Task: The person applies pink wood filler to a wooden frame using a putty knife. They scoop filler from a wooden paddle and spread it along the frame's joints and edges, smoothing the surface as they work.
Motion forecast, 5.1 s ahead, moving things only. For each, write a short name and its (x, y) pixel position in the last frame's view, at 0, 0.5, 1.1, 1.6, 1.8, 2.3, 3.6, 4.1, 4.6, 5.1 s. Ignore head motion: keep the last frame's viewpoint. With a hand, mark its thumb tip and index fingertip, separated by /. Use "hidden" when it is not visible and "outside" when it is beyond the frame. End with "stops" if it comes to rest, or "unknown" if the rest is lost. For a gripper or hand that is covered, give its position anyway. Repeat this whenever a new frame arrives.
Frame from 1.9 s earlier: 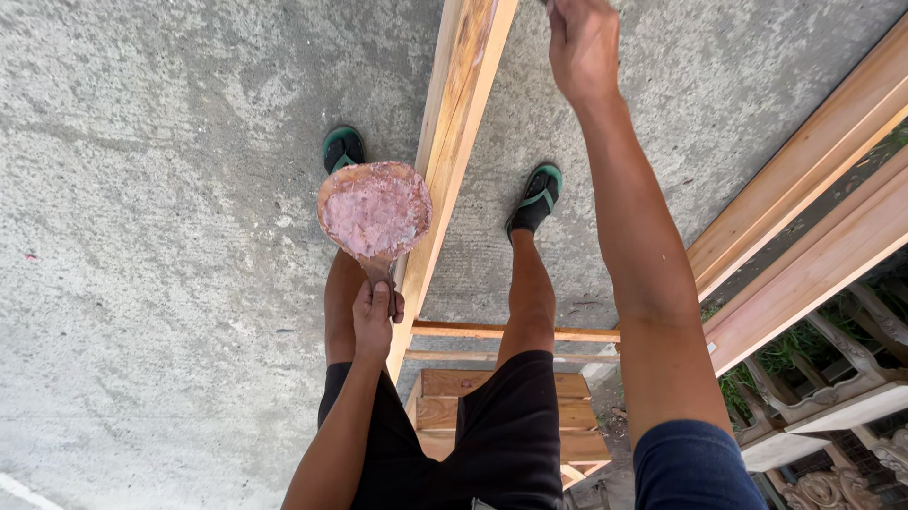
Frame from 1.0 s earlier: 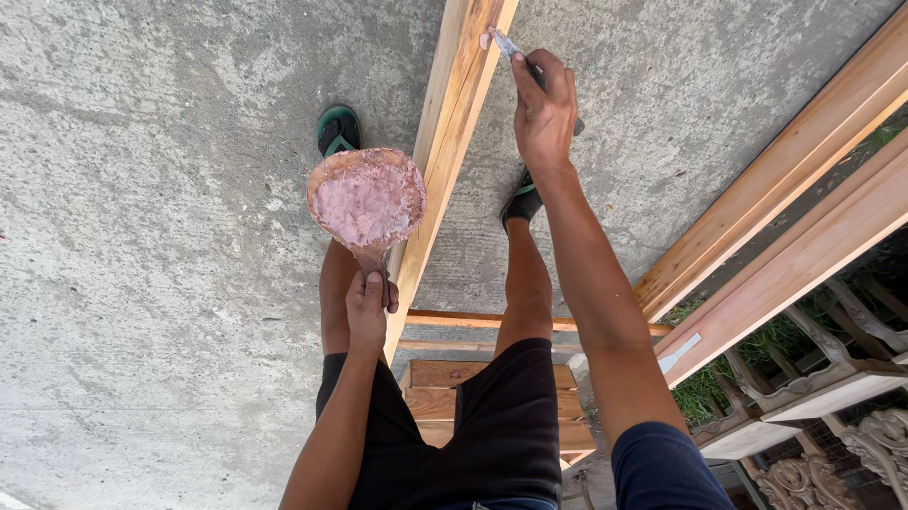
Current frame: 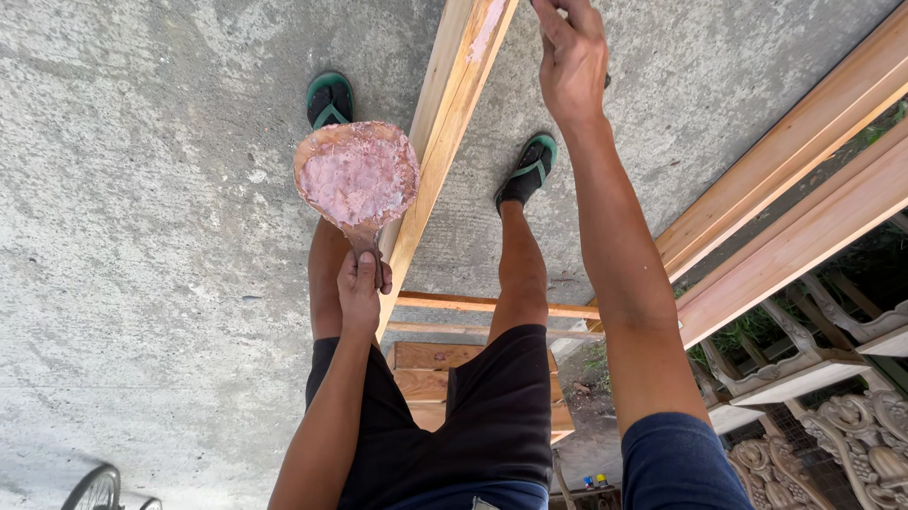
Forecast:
wooden paddle with pink filler: (357, 184) (358, 184) (357, 186) (357, 183) (352, 174) (348, 123) (331, 207) (343, 209) stops
small putty knife: (556, 11) (542, 41) (527, 34) (498, 92) (477, 112) (404, 176) (488, 83) (499, 73) (489, 137) (490, 95)
left hand: (365, 252)/(378, 258) (366, 251)/(378, 257) (368, 253)/(379, 259) (365, 251)/(376, 258) (363, 248)/(374, 256) (359, 222)/(361, 233) (348, 269)/(354, 273) (360, 270)/(365, 275) stops
right hand: (548, 39)/(531, 8) (544, 49)/(516, 25) (545, 40)/(530, 25) (519, 73)/(500, 65) (545, 42)/(524, 31) (423, 191)/(404, 164) (490, 107)/(486, 85) (511, 98)/(495, 75) (500, 140)/(482, 129) (508, 116)/(493, 98)

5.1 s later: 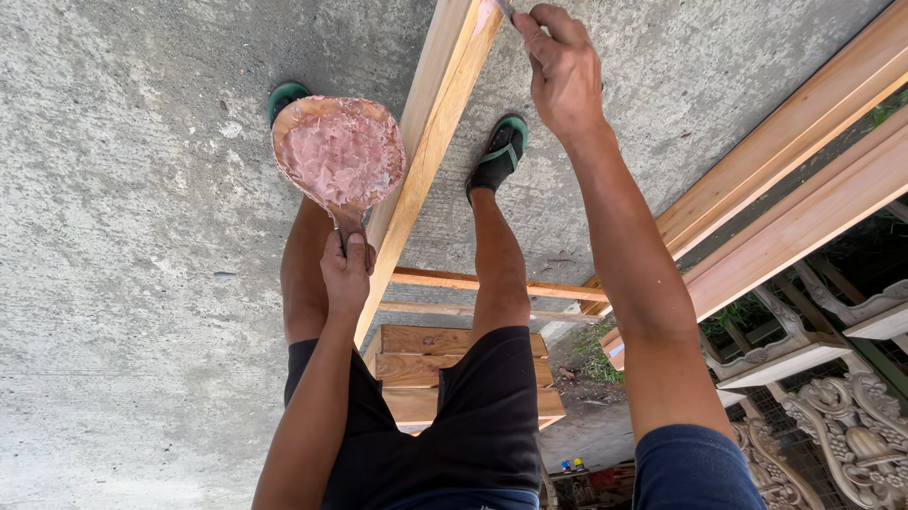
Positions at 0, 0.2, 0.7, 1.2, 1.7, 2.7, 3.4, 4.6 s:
small putty knife: (516, 21) (506, 54) (561, 2) hidden hidden (490, 66) (542, 55) (508, 52)
right hand: (534, 50)/(520, 24) (540, 43)/(517, 32) (564, 10)/(553, 18) unknown

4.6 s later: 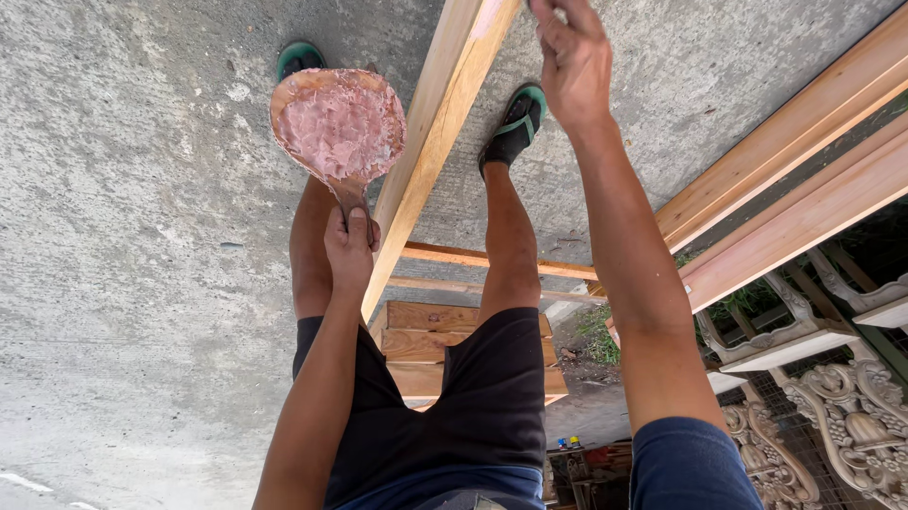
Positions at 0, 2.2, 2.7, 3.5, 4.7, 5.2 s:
wooden paddle with pink filler: (339, 136) (347, 146) (343, 144) (348, 146) (344, 154) (321, 154)
small putty knife: (539, 6) hidden (481, 103) (500, 65) (526, 56) (473, 127)
left hand: (357, 209)/(365, 216) (364, 219)/(368, 229) (362, 218)/(367, 225) (363, 220)/(368, 228) (363, 226)/(369, 238) (348, 234)/(352, 249)
right hand: (548, 26)/outside (527, 62)/(499, 61) (510, 88)/(497, 85) (511, 88)/(495, 61) (527, 82)/(508, 62) (493, 124)/(468, 111)

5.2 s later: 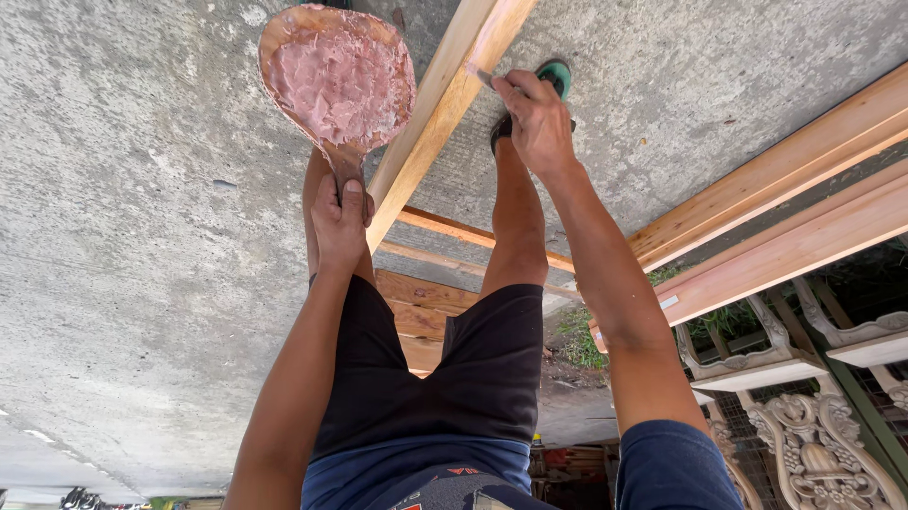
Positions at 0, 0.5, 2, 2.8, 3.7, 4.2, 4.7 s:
wooden paddle with pink filler: (339, 88) (339, 94) (331, 98) (334, 101) (329, 96) (330, 94) (304, 104)
small putty knife: (502, 86) (517, 48) (495, 131) (521, 47) (515, 60) (511, 67) (591, 215)
left hand: (355, 179)/(356, 197) (353, 183)/(354, 198) (348, 189)/(353, 198) (348, 189)/(353, 197) (345, 184)/(337, 157) (345, 188)/(331, 155) (316, 189)/(321, 199)
right hand: (523, 87)/(501, 68) (532, 64)/(516, 41) (502, 131)/(487, 119) (535, 61)/(524, 43) (519, 117)/(503, 103) (535, 67)/(519, 65) (488, 136)/(471, 124)

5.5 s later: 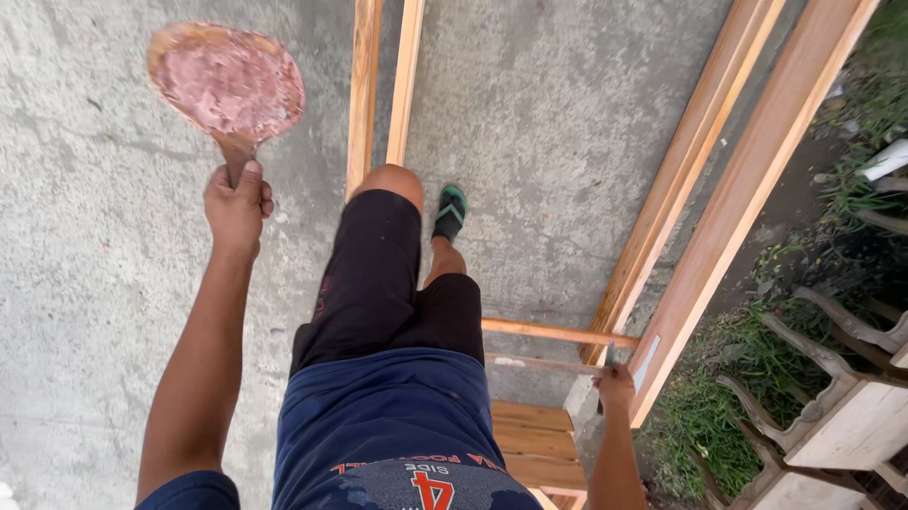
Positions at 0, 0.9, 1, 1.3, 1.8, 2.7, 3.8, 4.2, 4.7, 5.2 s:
wooden paddle with pink filler: (228, 92) outside outside outside outside outside outside outside outside outside
small putty knife: (606, 371) outside outside outside outside outside outside outside outside outside
left hand: (254, 166)/(255, 178) outside outside outside outside outside outside outside outside outside
right hand: (604, 355)/(603, 351) outside outside outside outside outside outside outside outside outside

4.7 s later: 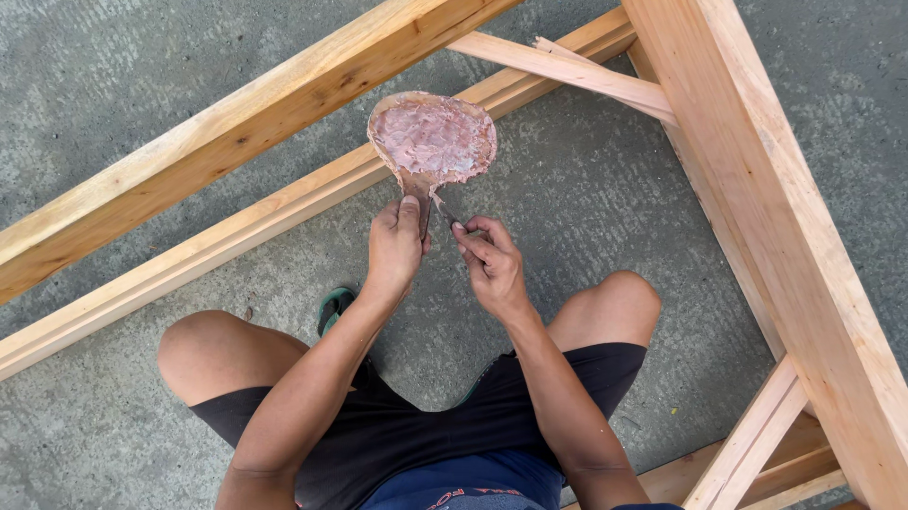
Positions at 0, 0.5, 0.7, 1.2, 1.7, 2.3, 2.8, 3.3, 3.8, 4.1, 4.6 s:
wooden paddle with pink filler: (430, 146) outside outside outside outside outside outside outside outside stops
small putty knife: (453, 221) (491, 214) (495, 144) (438, 109) (412, 91) (556, 115) (530, 143) (519, 165) (411, 96) (407, 90) (406, 83)
left hand: (407, 191)/(421, 216) (340, 109)/(359, 144) (330, 84)/(361, 114) outside/(359, 30) (358, 8)/(376, 32) (414, 23)/(427, 52) (421, 32)/(433, 57) (381, 24)/(398, 44) (346, 22)/(362, 45) (345, 20)/(357, 49) (335, 19)/(352, 43)
right hand: (463, 249)/(454, 233) (483, 212)/(488, 202) (482, 175)/(494, 154) (435, 108)/(445, 105) (401, 102)/(415, 96) (547, 123)/(563, 106) (527, 149)/(543, 131) (509, 167)/(523, 159) (399, 107)/(419, 99) (395, 99)/(414, 90) (392, 91)/(413, 84)

